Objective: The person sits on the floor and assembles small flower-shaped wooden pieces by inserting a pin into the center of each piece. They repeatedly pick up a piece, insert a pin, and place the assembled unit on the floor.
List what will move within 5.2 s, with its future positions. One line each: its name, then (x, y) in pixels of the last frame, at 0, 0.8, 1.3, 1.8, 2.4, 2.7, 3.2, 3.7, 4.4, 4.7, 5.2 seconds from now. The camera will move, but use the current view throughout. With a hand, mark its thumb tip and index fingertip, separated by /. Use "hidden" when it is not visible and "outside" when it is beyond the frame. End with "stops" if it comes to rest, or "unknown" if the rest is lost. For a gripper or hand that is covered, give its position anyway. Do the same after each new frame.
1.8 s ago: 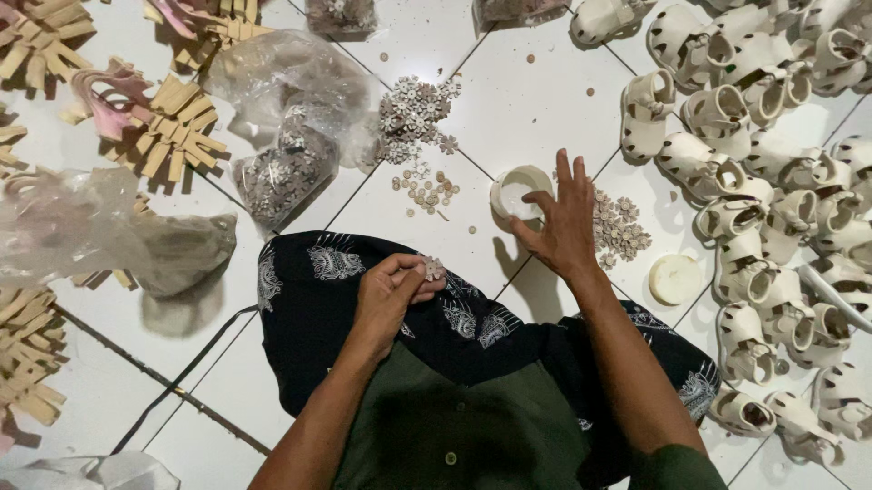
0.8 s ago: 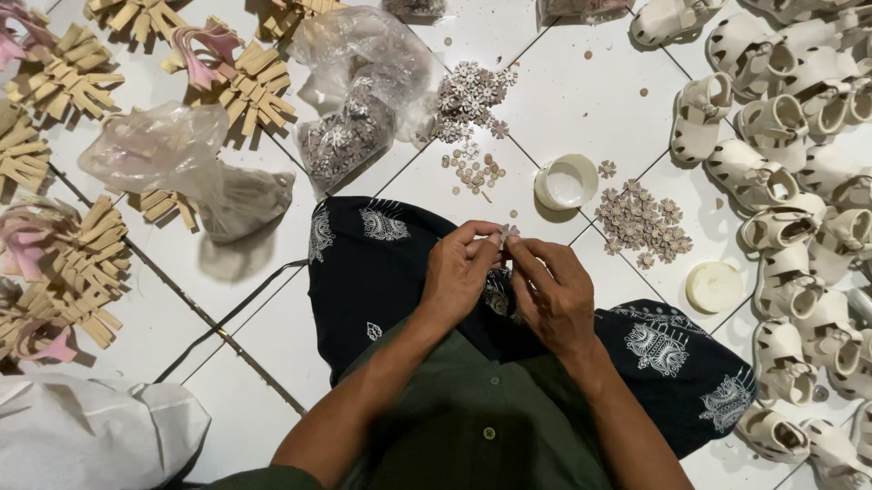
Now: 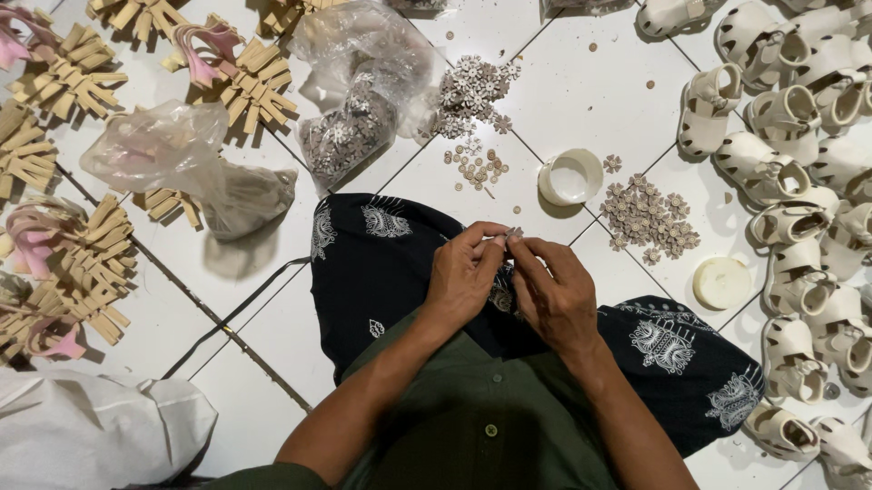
small flower-shaped piece: (514, 235) (472, 238) (466, 235) (512, 243) (529, 251) (532, 252) (537, 258) (535, 261) (539, 267) (539, 272) (532, 268)
tiny round center pin: hidden hidden hidden (559, 254) (548, 260) (542, 257) (537, 258) (535, 262) (534, 265) stops
left hand: (501, 241)/(507, 236) (460, 235)/(471, 236) (454, 233)/(465, 235) (500, 242)/(511, 241) (514, 247)/(527, 247) (517, 250)/(529, 247) (520, 253)/(535, 254) (522, 257)/(536, 258) (537, 274)/(538, 265) (536, 274)/(538, 271) (504, 239)/(532, 260)
right hand: (519, 265)/(512, 237) (509, 186)/(521, 162) (503, 196)/(506, 178) (564, 258)/(580, 232) (553, 266)/(582, 237) (548, 261)/(579, 238) (573, 255)/(593, 230) (552, 259)/(570, 230) (554, 265)/(572, 235) (552, 271)/(570, 243) (552, 272)/(572, 240)

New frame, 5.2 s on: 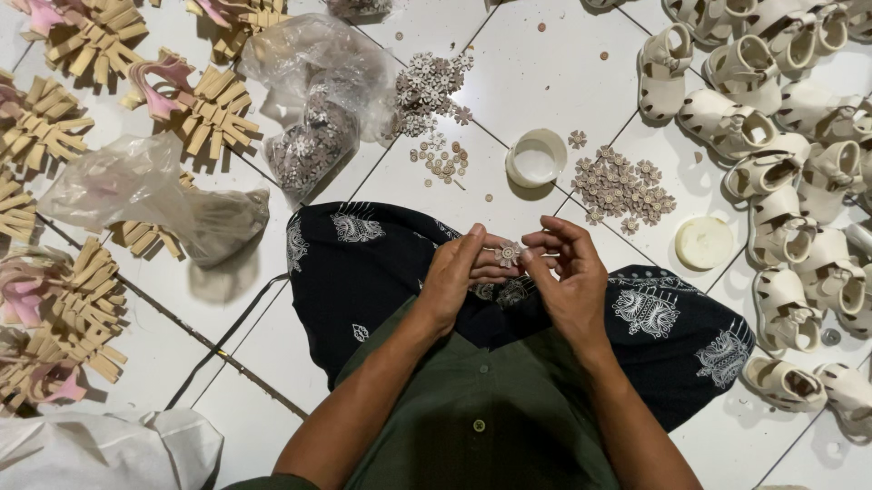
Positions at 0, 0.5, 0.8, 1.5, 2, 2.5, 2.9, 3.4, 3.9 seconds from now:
small white glue cup: (535, 159) (535, 159) (535, 159) (535, 159) (535, 159) (535, 159) (521, 175) stops
small flower-shaped piece: (508, 253) (512, 255) (511, 262) (515, 260) (599, 152) (592, 114) stops
left hand: (475, 228)/(508, 246) (500, 248)/(513, 251) (506, 259)/(510, 258) (510, 260)/(511, 269) (486, 255)/(488, 246) (444, 242)/(449, 252) (449, 241)/(444, 236) (519, 208)/(502, 149) (508, 204)/(486, 139)
right hand: (526, 254)/(542, 221) (526, 251)/(543, 218) (520, 256)/(536, 222) (524, 259)/(536, 227) (605, 152)/(627, 135) (596, 155)/(619, 139) (503, 208)/(546, 148) (583, 190)/(538, 187) (545, 241)/(558, 208)

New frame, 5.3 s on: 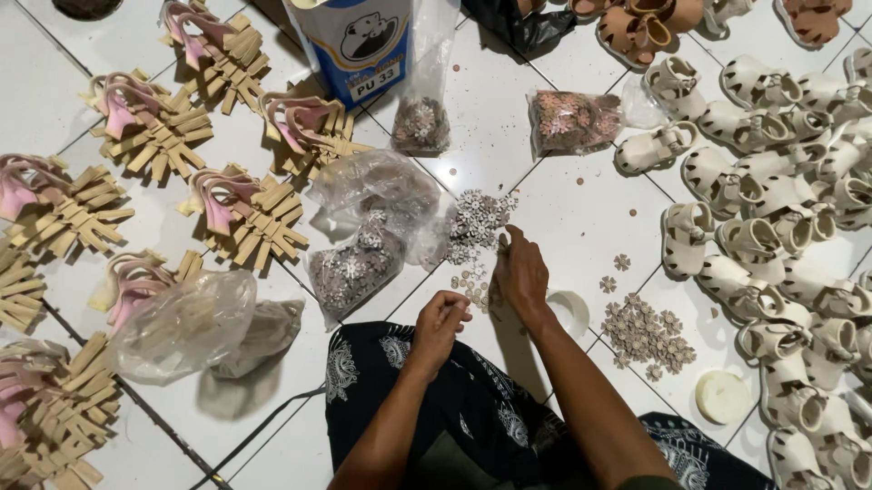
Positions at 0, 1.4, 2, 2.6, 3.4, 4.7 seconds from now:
small flower-shaped piece: hidden (479, 350) (490, 353) (531, 362) (536, 363) (499, 361)
left hand: (465, 301)/(468, 301) (472, 348)/(477, 347) (482, 348)/(488, 349) (517, 357)/(524, 355) (522, 363)/(532, 361) (487, 357)/(497, 361)
right hand: (502, 246)/(508, 221) (525, 332)/(543, 307) (565, 340)/(556, 345) (543, 397)/(541, 373) (541, 398)/(540, 372) (527, 325)/(544, 303)

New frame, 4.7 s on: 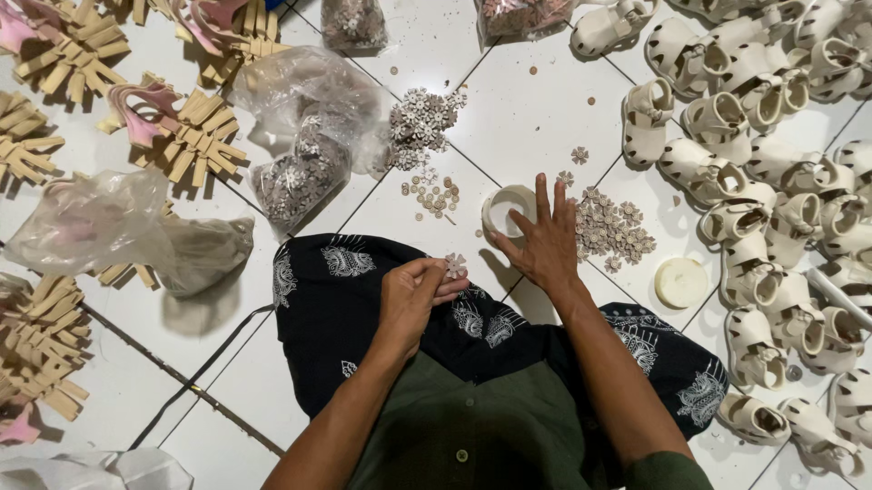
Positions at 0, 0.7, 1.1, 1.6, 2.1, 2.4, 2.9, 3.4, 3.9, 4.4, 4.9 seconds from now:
small flower-shaped piece: (455, 265) (469, 262) (473, 262) (465, 267) (440, 261) (433, 255) (426, 258) (425, 255) (458, 259) (468, 268) (480, 273)
tiny round center pin: hidden hidden hidden hidden hidden hidden hidden (449, 216) (475, 267) (473, 270) (480, 273)
left hand: (442, 261)/(455, 267) (454, 260)/(467, 262) (462, 264)/(474, 263) (452, 265)/(464, 265) (426, 258)/(441, 262) (421, 253)/(433, 254) (413, 257)/(427, 261) (412, 253)/(427, 254) (442, 256)/(456, 258) (459, 264)/(472, 263) (465, 270)/(483, 272)
right hand: (490, 234)/(510, 214) (491, 296)/(483, 270) (484, 296)/(472, 265) (494, 290)/(495, 269) (458, 241)/(459, 217) (460, 232)/(448, 207) (446, 216)/(444, 195) (447, 224)/(450, 202) (481, 273)/(494, 244) (482, 275)/(500, 249) (499, 262)/(506, 234)

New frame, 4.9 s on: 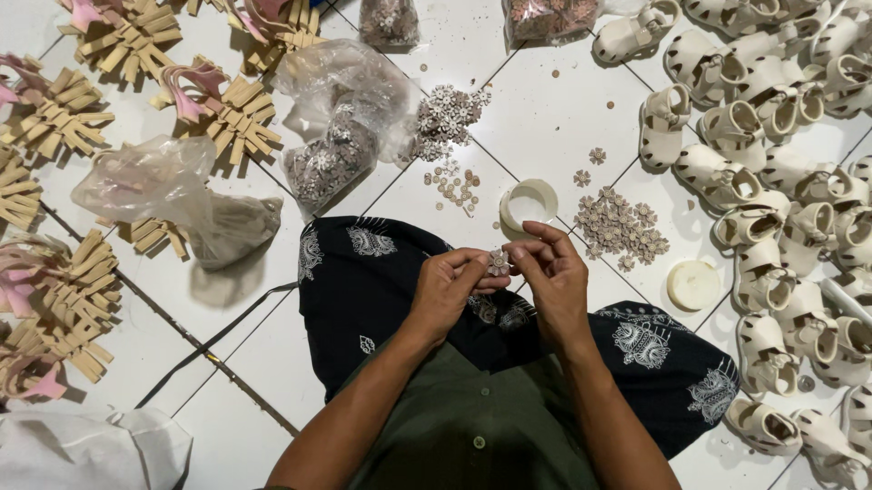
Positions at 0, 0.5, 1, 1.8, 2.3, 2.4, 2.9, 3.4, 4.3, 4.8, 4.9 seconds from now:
small flower-shaped piece: (497, 261) (499, 266) (500, 268) (494, 274) (502, 277) (500, 278) (502, 282) (601, 202) (597, 156) stops
left hand: (483, 258)/(499, 261) (486, 260)/(501, 266) (494, 268)/(502, 269) (466, 251)/(496, 274) (498, 280)/(501, 280) (496, 280)/(500, 281) (494, 277)/(501, 283) (474, 270)/(479, 264) (446, 246)/(450, 269) (432, 241)/(435, 256) (438, 237)/(441, 252)
right hand: (516, 250)/(524, 225) (512, 253)/(522, 228) (510, 261)/(522, 231) (500, 273)/(518, 238) (517, 271)/(520, 243) (514, 273)/(520, 245) (509, 279)/(520, 247) (587, 203)/(607, 187) (539, 217)/(552, 198) (470, 217)/(478, 195) (471, 208)/(479, 185)

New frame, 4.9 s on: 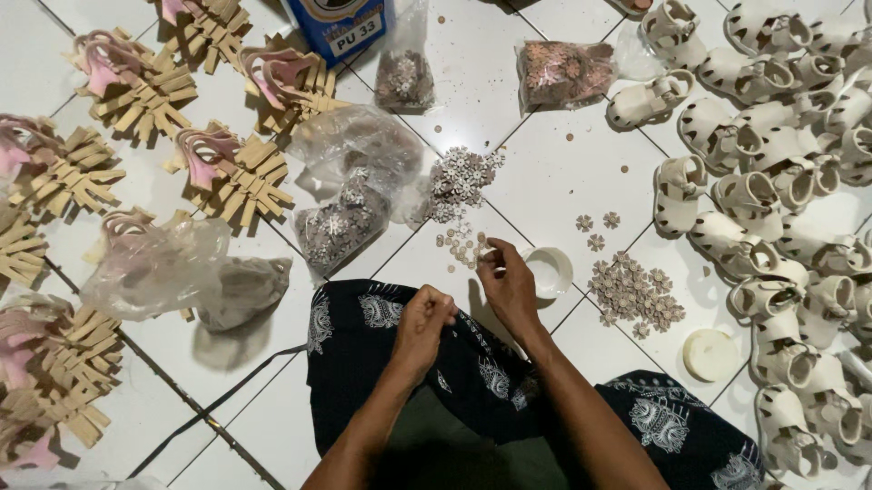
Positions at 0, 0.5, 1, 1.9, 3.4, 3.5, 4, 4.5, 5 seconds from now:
small flower-shaped piece: hidden hidden (485, 308) (467, 322) (496, 319) stops
left hand: (449, 297)/(451, 311) (437, 287)/(446, 299) (479, 310)/(481, 304) (458, 317)/(464, 311) (483, 313)/(492, 311) stops
right hand: (482, 263)/(490, 239) (463, 239)/(465, 210) (480, 319)/(503, 262) (516, 291)/(536, 263) (514, 342)/(513, 318) (511, 350)/(505, 325) stops

